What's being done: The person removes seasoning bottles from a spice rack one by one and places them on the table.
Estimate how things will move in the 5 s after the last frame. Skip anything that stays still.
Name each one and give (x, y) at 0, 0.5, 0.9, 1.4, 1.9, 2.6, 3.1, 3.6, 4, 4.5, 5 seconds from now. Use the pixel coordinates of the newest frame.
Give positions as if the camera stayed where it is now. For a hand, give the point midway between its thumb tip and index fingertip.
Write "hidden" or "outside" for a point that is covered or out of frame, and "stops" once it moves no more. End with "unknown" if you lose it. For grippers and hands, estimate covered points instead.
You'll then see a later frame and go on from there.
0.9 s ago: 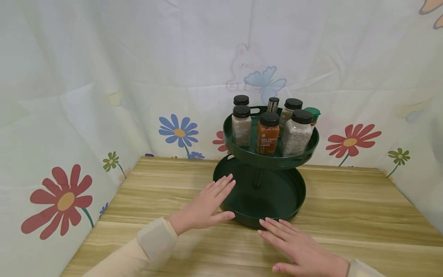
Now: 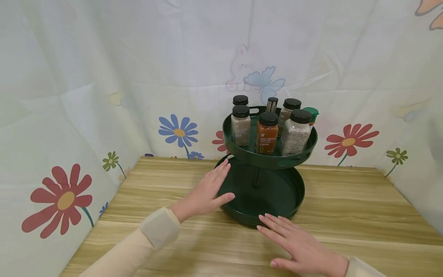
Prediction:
left hand: (235, 179) (235, 169) (233, 163) (233, 155) (231, 148) (230, 138) (229, 133) (230, 130) (232, 128) (232, 128) (229, 127)

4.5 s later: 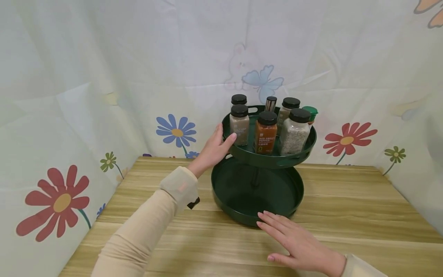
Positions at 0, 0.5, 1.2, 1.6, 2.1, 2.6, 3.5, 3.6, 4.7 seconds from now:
right hand: (265, 236) (265, 236) (263, 234) (263, 227) (272, 201) (289, 173) (301, 154) (302, 152) (305, 130)

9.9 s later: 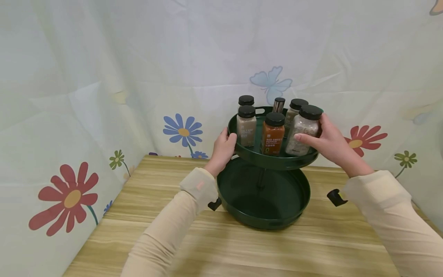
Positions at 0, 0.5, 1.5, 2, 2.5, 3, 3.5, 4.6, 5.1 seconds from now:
clear black-lidded jar of white seasoning: (303, 132) (304, 129) (306, 125) (308, 126) (310, 131) (305, 140) (299, 149) (286, 173) (280, 187)
right hand: (302, 124) (302, 121) (304, 118) (307, 119) (309, 124) (302, 134) (299, 143) (286, 168) (280, 179)

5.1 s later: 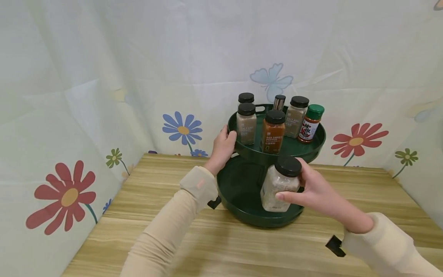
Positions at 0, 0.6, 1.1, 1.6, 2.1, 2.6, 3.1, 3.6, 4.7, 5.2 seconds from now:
clear black-lidded jar of white seasoning: (280, 185) (275, 193) (270, 201) (265, 208) (262, 215) (258, 219) (254, 224) (252, 227) (246, 229) (246, 230)
right hand: (281, 177) (274, 186) (270, 192) (264, 200) (261, 206) (256, 211) (252, 217) (251, 220) (245, 223) (245, 223)

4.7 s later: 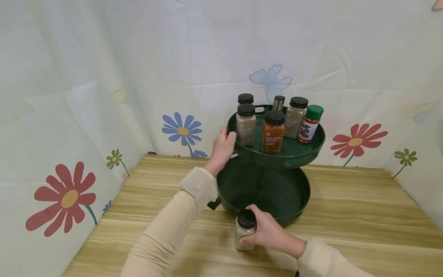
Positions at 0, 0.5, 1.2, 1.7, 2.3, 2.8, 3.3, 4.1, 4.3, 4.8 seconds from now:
right hand: (245, 224) (245, 224) (246, 222) (249, 208) (254, 192) (256, 181) (263, 167) (278, 145) (281, 141) (285, 132)

